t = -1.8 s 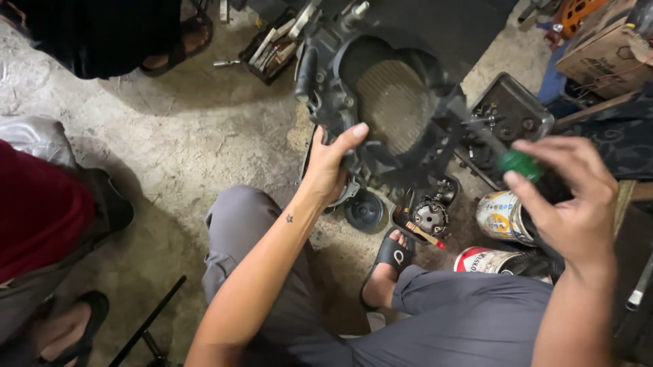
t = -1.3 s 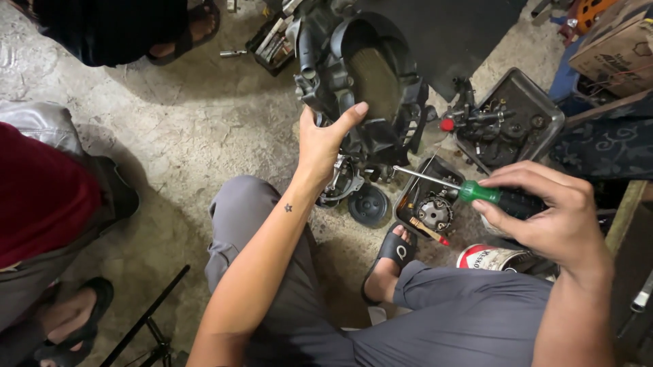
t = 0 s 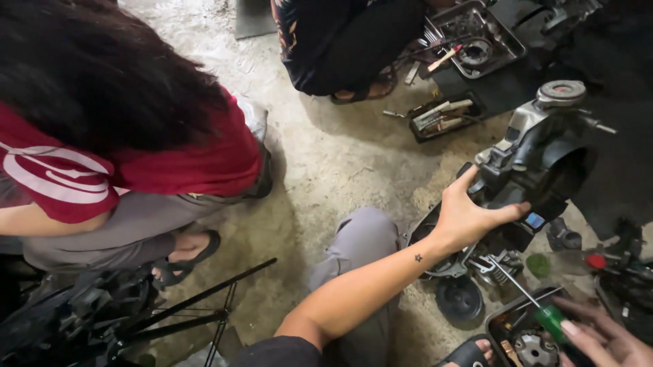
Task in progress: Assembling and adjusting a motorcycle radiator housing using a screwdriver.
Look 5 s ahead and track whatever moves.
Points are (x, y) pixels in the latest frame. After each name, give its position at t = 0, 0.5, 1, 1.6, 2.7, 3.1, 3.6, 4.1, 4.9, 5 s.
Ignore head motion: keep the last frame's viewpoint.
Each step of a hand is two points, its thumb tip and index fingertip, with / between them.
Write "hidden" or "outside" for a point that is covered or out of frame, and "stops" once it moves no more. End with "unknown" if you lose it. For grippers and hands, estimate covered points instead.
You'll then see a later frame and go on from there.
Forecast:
black radiator housing: (533, 163) (519, 160) (541, 164) (530, 170) (605, 274) (612, 264) (599, 259) (540, 232) (528, 236) (529, 236)
green and black screwdriver: (546, 314) (541, 312) (536, 310) (592, 321) outside outside outside outside (597, 308) (597, 308)
left hand: (527, 205)/(508, 173) (514, 191)/(496, 169) (531, 213)/(514, 167) (520, 192)/(504, 172) (500, 213)/(536, 231) (542, 265)/(541, 237) (560, 251)/(538, 236) (525, 244)/(516, 201) (519, 245)/(509, 203) (519, 245)/(510, 203)

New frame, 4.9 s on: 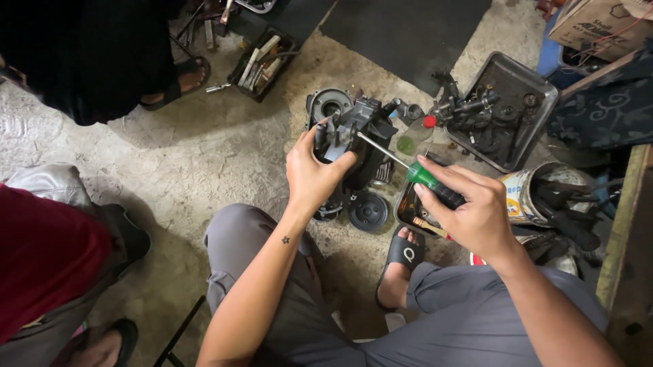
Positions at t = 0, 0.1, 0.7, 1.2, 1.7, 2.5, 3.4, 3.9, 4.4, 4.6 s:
green and black screwdriver: (416, 173) (416, 173) (422, 186) (421, 181) (427, 186) (418, 192) (422, 187) (418, 184) (417, 188) (412, 189)
left hand: (351, 156)/(328, 124) (351, 157)/(328, 123) (353, 166)/(342, 117) (358, 167)/(341, 117) (363, 166)/(347, 114) (358, 171)/(347, 122) (356, 164)/(341, 115) (353, 171)/(342, 124) (353, 164)/(338, 112) (351, 168)/(340, 118)
right hand: (421, 184)/(415, 162) (420, 185)/(415, 163) (437, 178)/(419, 196) (421, 194)/(418, 171) (440, 187)/(423, 185) (428, 188)/(424, 214) (443, 171)/(414, 188) (426, 198)/(417, 173) (438, 179)/(419, 197) (418, 201)/(410, 197)

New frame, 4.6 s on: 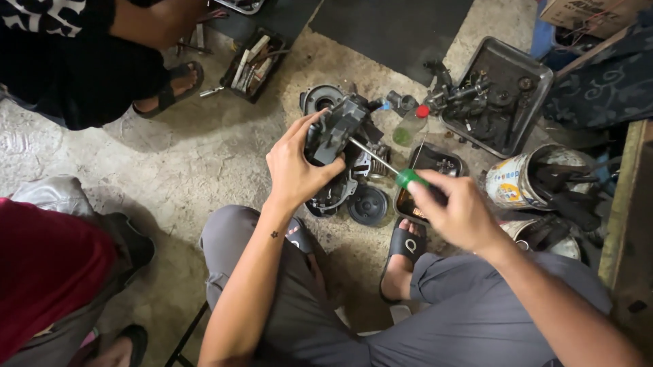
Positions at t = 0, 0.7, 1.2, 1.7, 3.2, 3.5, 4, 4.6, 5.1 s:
black radiator housing: (340, 133) (354, 139) (350, 139) (348, 134) (342, 129) (340, 131) (337, 125) (338, 127) (346, 133)
green and black screwdriver: (405, 178) (414, 163) (408, 173) (410, 176) (419, 170) (415, 176) (416, 163) (416, 166) (419, 171)
right hand: (411, 191)/(403, 187) (433, 164)/(415, 177) (416, 189)/(411, 171) (423, 178)/(402, 185) (420, 184)/(419, 154) (429, 164)/(414, 188) (438, 169)/(426, 155) (416, 184)/(415, 152) (426, 190)/(420, 161)

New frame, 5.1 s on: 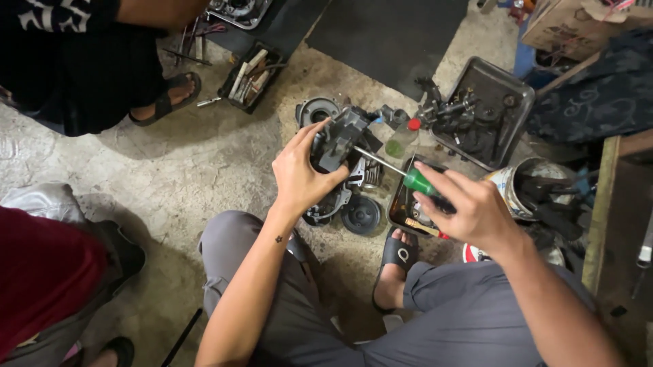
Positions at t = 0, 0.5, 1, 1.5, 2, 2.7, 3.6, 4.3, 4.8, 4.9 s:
green and black screwdriver: (412, 179) (406, 185) (409, 178) (407, 181) (414, 186) (416, 175) (405, 190) (409, 189) (408, 178) (410, 176)
right hand: (419, 197)/(413, 170) (419, 175)/(407, 199) (428, 179)/(411, 168) (406, 194)/(401, 169) (432, 178)/(406, 181) (446, 176)/(429, 161) (416, 173)/(412, 217) (417, 171)/(407, 213) (422, 192)/(414, 167) (430, 179)/(413, 165)

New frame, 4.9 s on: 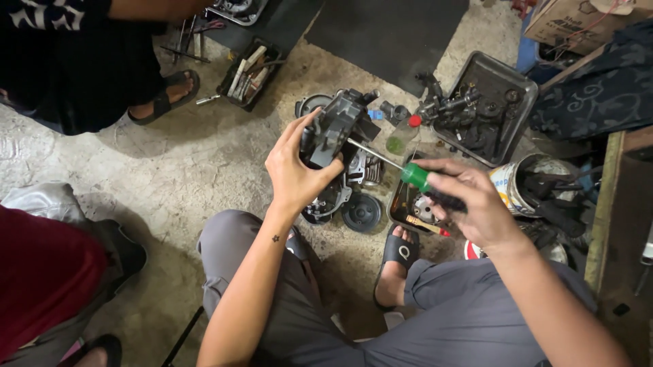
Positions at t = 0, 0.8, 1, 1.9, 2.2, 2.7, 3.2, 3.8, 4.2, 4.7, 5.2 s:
black radiator housing: (336, 131) (334, 134) (337, 134) (332, 138) (336, 143) (349, 161) (351, 164) (350, 164) stops
green and black screwdriver: (410, 174) (411, 179) (408, 184) (412, 166) (414, 166) (419, 158) (427, 153) stops
left hand: (340, 159)/(320, 112) (337, 162)/(320, 114) (341, 163)/(325, 113) (338, 159)/(319, 113) (341, 159)/(320, 117) (346, 163)/(327, 138) (351, 167)/(334, 153) (354, 165)/(333, 138) (351, 167)/(332, 141) (350, 166)/(328, 137) (351, 167)/(329, 136)
right hand: (431, 177)/(414, 163) (439, 165)/(410, 168) (420, 179)/(405, 191) (420, 184)/(420, 161) (446, 159)/(428, 156) (456, 154)/(443, 152) (444, 168)/(459, 126) (452, 158)/(455, 131) (443, 163)/(445, 142) (445, 160)/(456, 124) (443, 170)/(460, 121)

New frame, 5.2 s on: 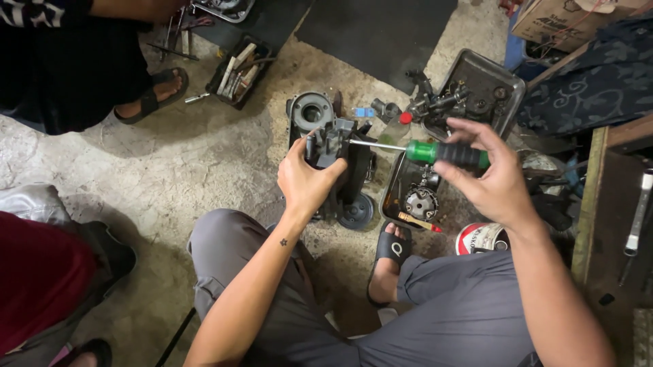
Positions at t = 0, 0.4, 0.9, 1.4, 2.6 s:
black radiator housing: (337, 160) (336, 159) (332, 154) (342, 163) (337, 144)
green and black screwdriver: (418, 152) (416, 156) (409, 155) (411, 147) (479, 161)
left hand: (342, 165)/(319, 134) (342, 163)/(319, 134) (337, 157)/(312, 128) (340, 152)/(324, 146) (324, 135)/(316, 130)
right hand: (434, 167)/(450, 118) (444, 156)/(458, 113) (435, 156)/(435, 135) (426, 162)/(443, 136) (496, 169)/(516, 157)

